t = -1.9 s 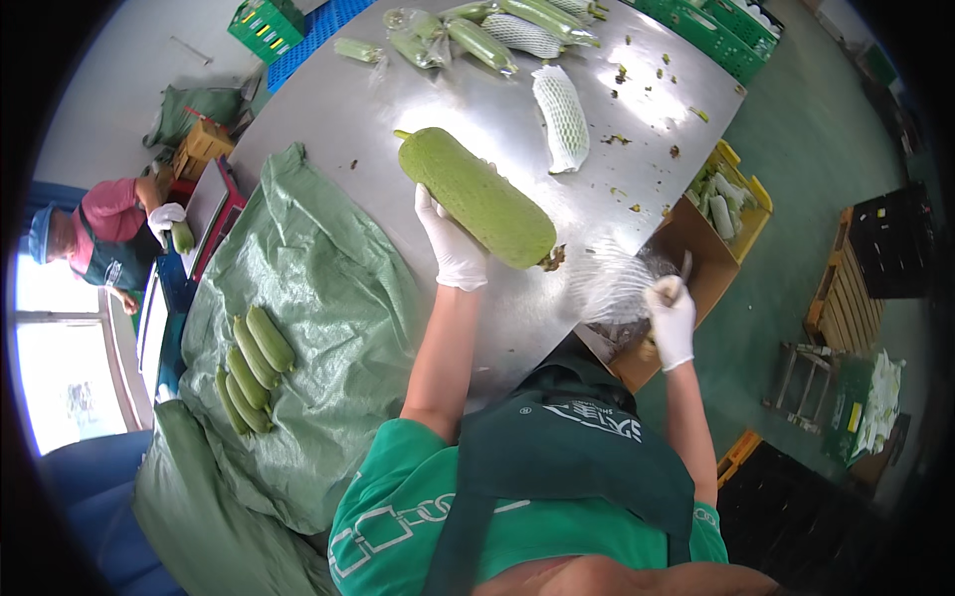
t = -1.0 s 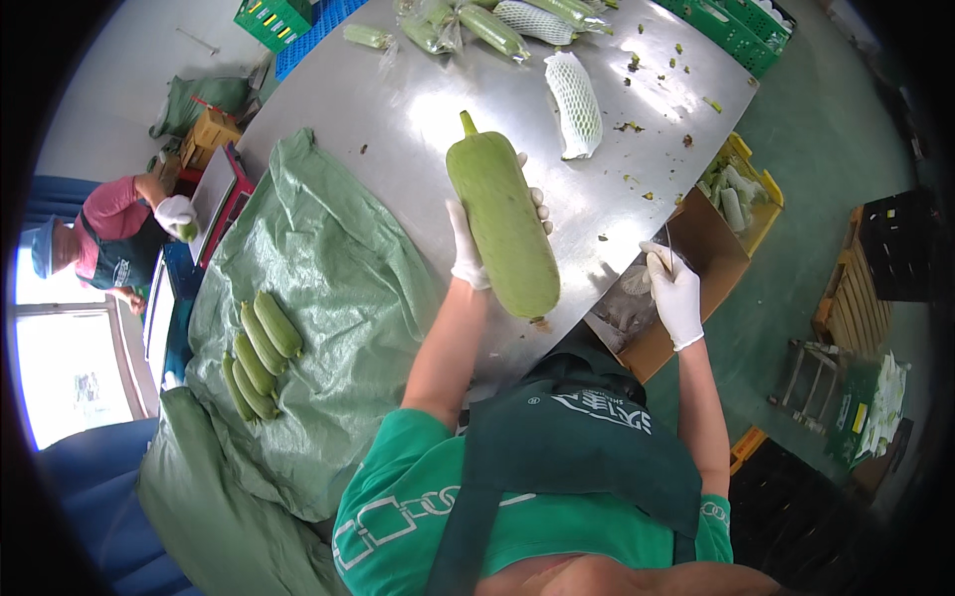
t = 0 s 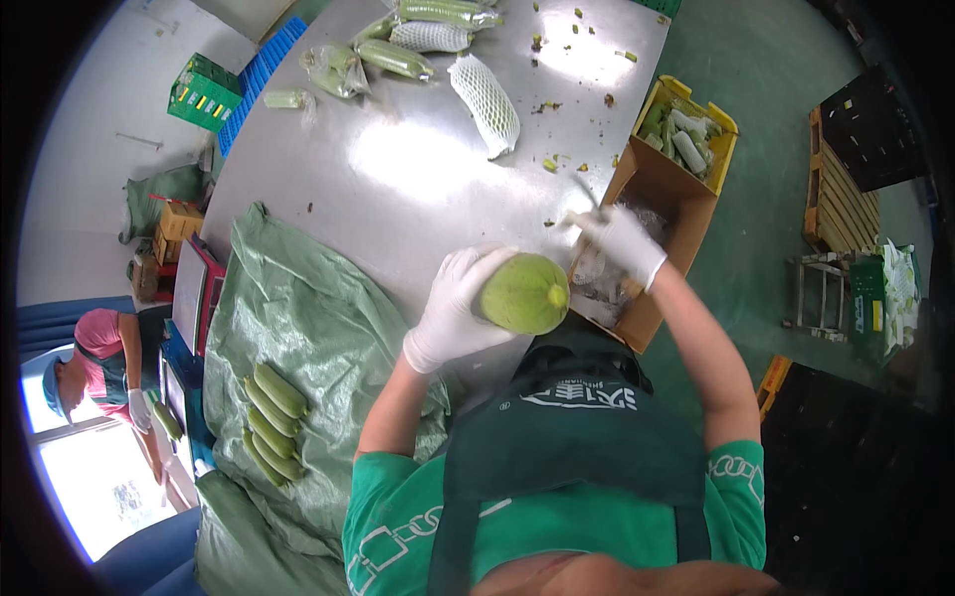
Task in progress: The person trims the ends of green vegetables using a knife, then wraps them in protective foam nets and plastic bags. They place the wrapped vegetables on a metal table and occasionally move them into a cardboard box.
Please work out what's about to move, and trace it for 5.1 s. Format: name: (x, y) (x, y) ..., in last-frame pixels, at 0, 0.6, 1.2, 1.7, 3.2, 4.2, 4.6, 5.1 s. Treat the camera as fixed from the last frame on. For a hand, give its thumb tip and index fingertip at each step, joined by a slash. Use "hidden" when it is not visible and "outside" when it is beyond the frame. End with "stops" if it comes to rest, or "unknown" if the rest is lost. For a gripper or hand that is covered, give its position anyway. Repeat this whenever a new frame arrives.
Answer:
large green gourd: (522, 294) (522, 251) (525, 270) (525, 297) (470, 281) (247, 424) stops
curved knife with wooden handle: (600, 213) (587, 257) (577, 238) (639, 239) (545, 276) (625, 256) (609, 301) (573, 284)
left hand: (516, 325)/(516, 253) (488, 263)/(476, 198) (542, 310)/(514, 227) (536, 322)/(509, 245) (498, 308)/(455, 246) (241, 373)/(215, 384) (469, 125)/(448, 87) (492, 141)/(493, 127)
right hand: (569, 217)/(567, 233) (545, 260)/(536, 230) (569, 229)/(563, 213) (627, 229)/(625, 228) (523, 272)/(520, 270) (602, 253)/(594, 259) (588, 277)/(580, 281) (593, 279)/(588, 282)

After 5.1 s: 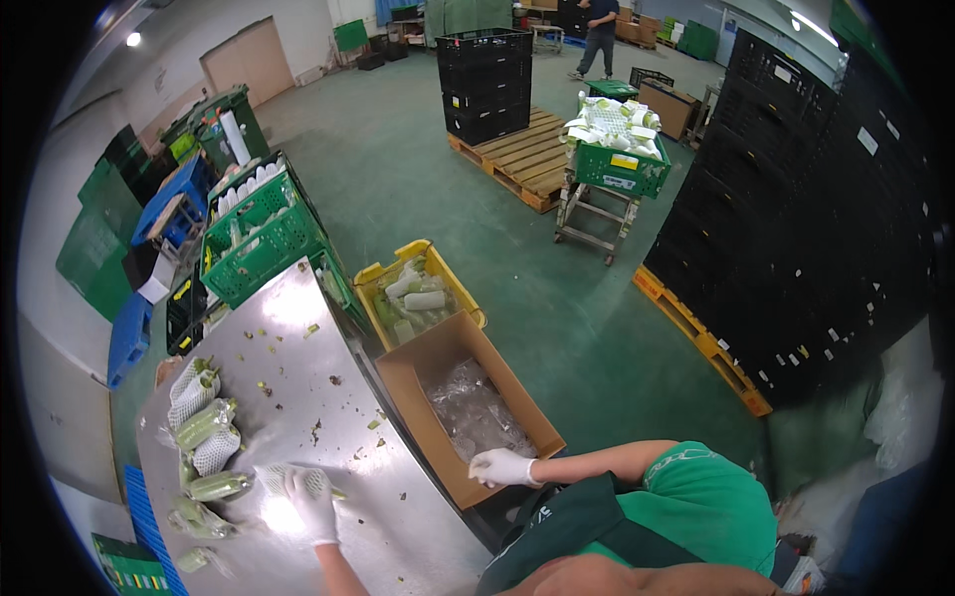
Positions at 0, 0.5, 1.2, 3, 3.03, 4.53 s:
curved knife with wooden handle: (463, 496) (434, 517) hidden (383, 430) (385, 423) (427, 464)
green gourd with long stem: (295, 484) (382, 507) (389, 510) (415, 528) (415, 527) (406, 517)
white foam net sleeve: (293, 483) (376, 503) (377, 501) (424, 451) (423, 441) (480, 463)
left hand: (323, 483)/(311, 475) (422, 520)/(408, 510) (391, 525)/(382, 533) (414, 544)/(397, 527) (414, 547)/(399, 528) (453, 524)/(385, 520)
right hand: (471, 473)/(473, 478) (438, 531)/(402, 495) (425, 523)/(395, 491) (377, 428)/(372, 429) (381, 416)/(376, 415) (406, 500)/(387, 475)

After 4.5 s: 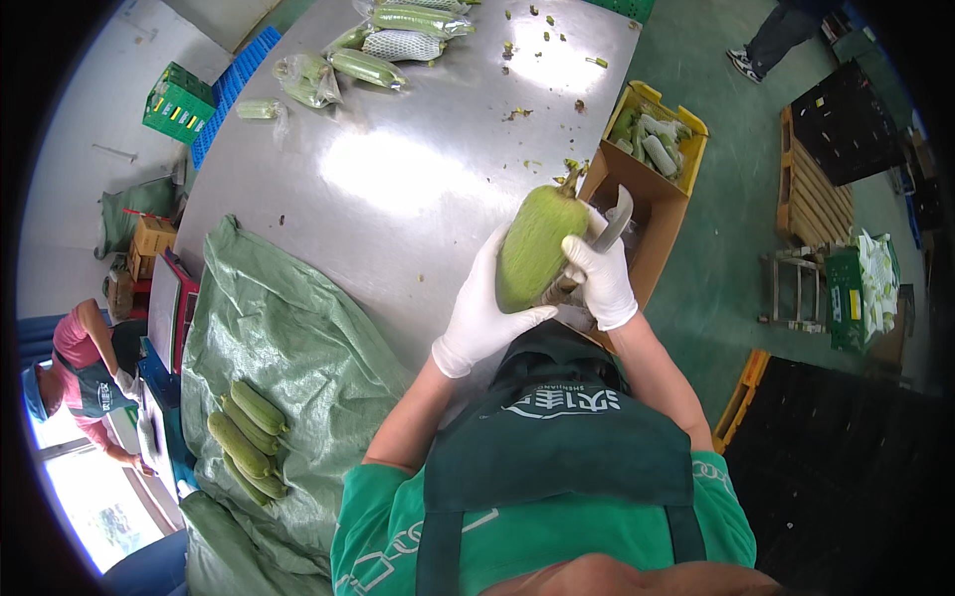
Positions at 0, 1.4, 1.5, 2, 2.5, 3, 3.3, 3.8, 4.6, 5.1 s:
curved knife with wooden handle: (606, 238) (871, 407) (847, 367) (627, 257) (649, 220) (606, 250) (617, 268) (882, 414) (570, 254) (579, 274)
green gourd with long stem: (539, 247) (499, 242) (528, 240) (516, 233) (547, 241) (541, 260) (533, 261) (517, 263) (503, 229) (500, 236)
white foam net sleeve: (575, 286) (611, 203) stops
left hand: (542, 298)/(505, 228) (512, 265)/(493, 216) (536, 262)/(524, 211) (532, 253)/(544, 206) (555, 269)/(538, 207) (542, 288)/(530, 226) (540, 282)/(526, 224) (531, 287)/(515, 224) (482, 219)/(522, 209) (494, 229)/(524, 226)
right hand: (560, 237)/(557, 204) (891, 392)/(892, 384) (863, 340)/(860, 329) (584, 234)/(586, 242) (629, 218)/(634, 206) (599, 242)/(593, 225) (600, 260)/(592, 258) (902, 401)/(903, 389) (545, 245)/(545, 220) (569, 259)/(565, 227)

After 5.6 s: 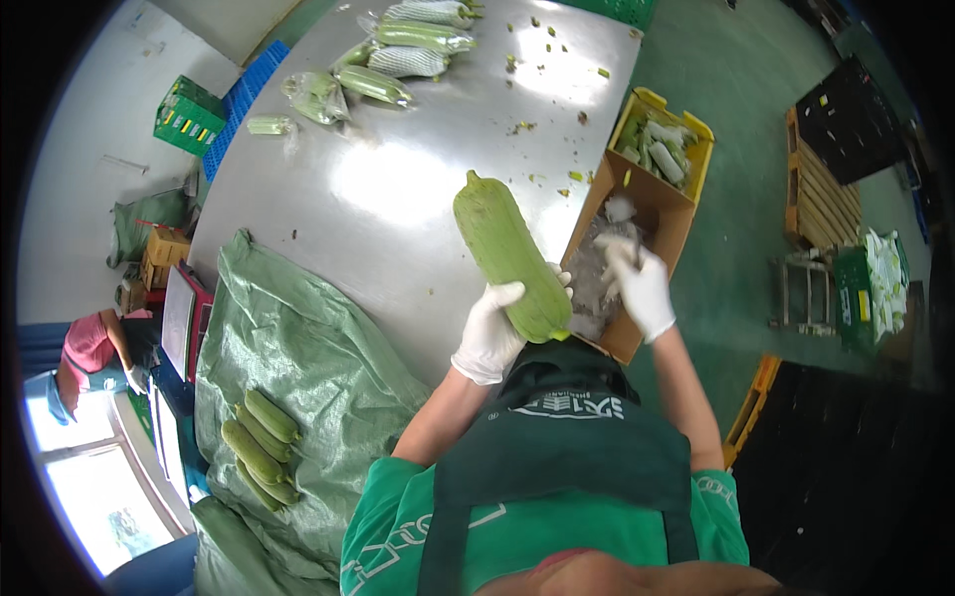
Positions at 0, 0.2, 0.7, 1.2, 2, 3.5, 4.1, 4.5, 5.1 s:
curved knife with wooden handle: (627, 268) (584, 307) (562, 310) (563, 313) (573, 328) (521, 134) hidden hidden (403, 108)
green gourd with long stem: (512, 259) (508, 255) (481, 263) (465, 272) (301, 310) (269, 415) stops
gourd in clear plastic bag: hidden hidden hidden hidden hidden (295, 76) (294, 82) (277, 99) (358, 189)
gourd in clear plastic bag: (354, 55) (354, 55) (354, 55) (354, 55) (354, 55) (354, 55) (363, 57) (365, 79) (375, 119)
left hand: (521, 289)/(544, 262) (526, 295)/(534, 248) (499, 275)/(467, 244) (431, 275)/(477, 246) (281, 322)/(304, 294) (295, 125)/(281, 128) (320, 75)/(301, 72) (303, 119)/(300, 108) (387, 239)/(389, 213)
right hand: (615, 250)/(605, 243) (564, 289)/(546, 278) (517, 315)/(525, 275) (525, 312)/(522, 280) (548, 294)/(536, 296) (493, 140)/(493, 147) (359, 49)/(373, 40) (339, 84)/(362, 70) (362, 119)/(392, 124)

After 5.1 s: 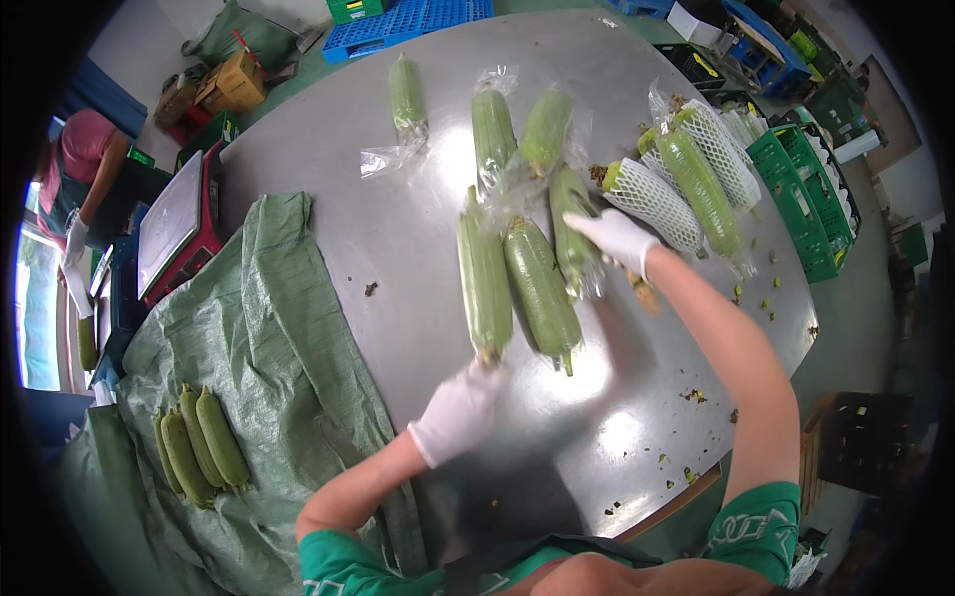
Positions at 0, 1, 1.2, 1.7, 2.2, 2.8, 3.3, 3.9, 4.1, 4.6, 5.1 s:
curved knife with wooden handle: (615, 247) (638, 307) (671, 347) (647, 434) (666, 433) (665, 460) (676, 399) (708, 257) (701, 251) (715, 298) (674, 546)
gourd in clear plastic bag: (406, 97) (406, 97) (406, 97) (406, 97) (406, 97) (406, 97) (406, 97) (438, 86) (424, 114) (412, 422) (436, 434)
gourd in clear plastic bag: (485, 283) (555, 352) stops
gourd in clear plastic bag: (494, 137) (500, 120) (512, 117) (517, 146) (489, 182) (310, 367) (491, 437) stops
gourd in clear plastic bag: (545, 131) (558, 153) (564, 150) (571, 157) (529, 178) (376, 364) (546, 422) stops
gourd in clear plastic bag: (575, 226) (608, 283) (636, 321) (626, 410) (651, 415) (639, 457) (647, 383) stops
gourd in white foam net: (654, 204) (654, 204) (654, 204) (654, 204) (654, 204) (654, 204) (654, 204) (647, 228) (638, 220) (677, 263) (702, 517)
left hand: (484, 395)/(507, 364) (573, 172)/(520, 140) (572, 164)/(524, 138) (592, 172)/(524, 160) (537, 173)/(524, 185) (395, 388)/(353, 383) (490, 451)/(480, 406) (467, 112)/(459, 90) (426, 144)/(434, 121) (429, 486)/(424, 443) (442, 466)/(436, 424)
right hand: (564, 215)/(581, 241) (612, 303)/(630, 296) (639, 336)/(644, 341) (625, 416)/(618, 414) (648, 415)/(637, 415) (640, 444)/(630, 442) (650, 388)/(652, 379) (660, 260)/(669, 201) (649, 253)/(659, 200) (681, 256)/(674, 258) (711, 507)/(693, 493)

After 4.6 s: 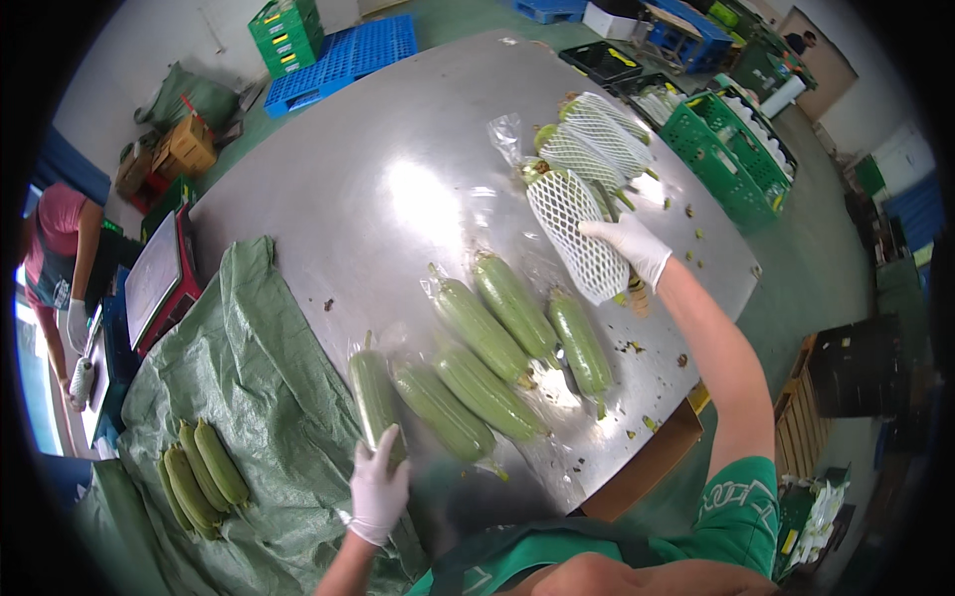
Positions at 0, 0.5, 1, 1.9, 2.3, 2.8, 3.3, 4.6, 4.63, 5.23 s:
curved knife with wooden handle: (624, 256) (659, 498) (654, 477) (598, 528) (612, 546) (620, 563) (621, 545) (569, 517) (566, 515) (570, 523)
gourd in clear plastic bag: (376, 405) (400, 416) (405, 423) (564, 498) (617, 533) (595, 475) (609, 483) (589, 471) (588, 470) (577, 466)
gourd in white foam net: (577, 234) (671, 460) (714, 389) hidden hidden hidden hidden hidden hidden hidden
left hand: (403, 467)/(391, 426) (412, 447)/(399, 410) (433, 450)/(420, 420) (533, 504)/(580, 486) (603, 524)/(629, 501) (604, 445)/(606, 436) (625, 457)/(620, 449) (550, 518)/(565, 506) (549, 517)/(563, 508) (535, 490)/(531, 494)
right hand: (579, 227)/(581, 232) (683, 452)/(662, 443) (672, 443)/(657, 437) (607, 509)/(576, 496) (637, 518)/(602, 509) (621, 550)/(640, 531) (629, 539)/(652, 518) (564, 514)/(570, 513) (562, 514)/(568, 513) (561, 504)/(562, 508)

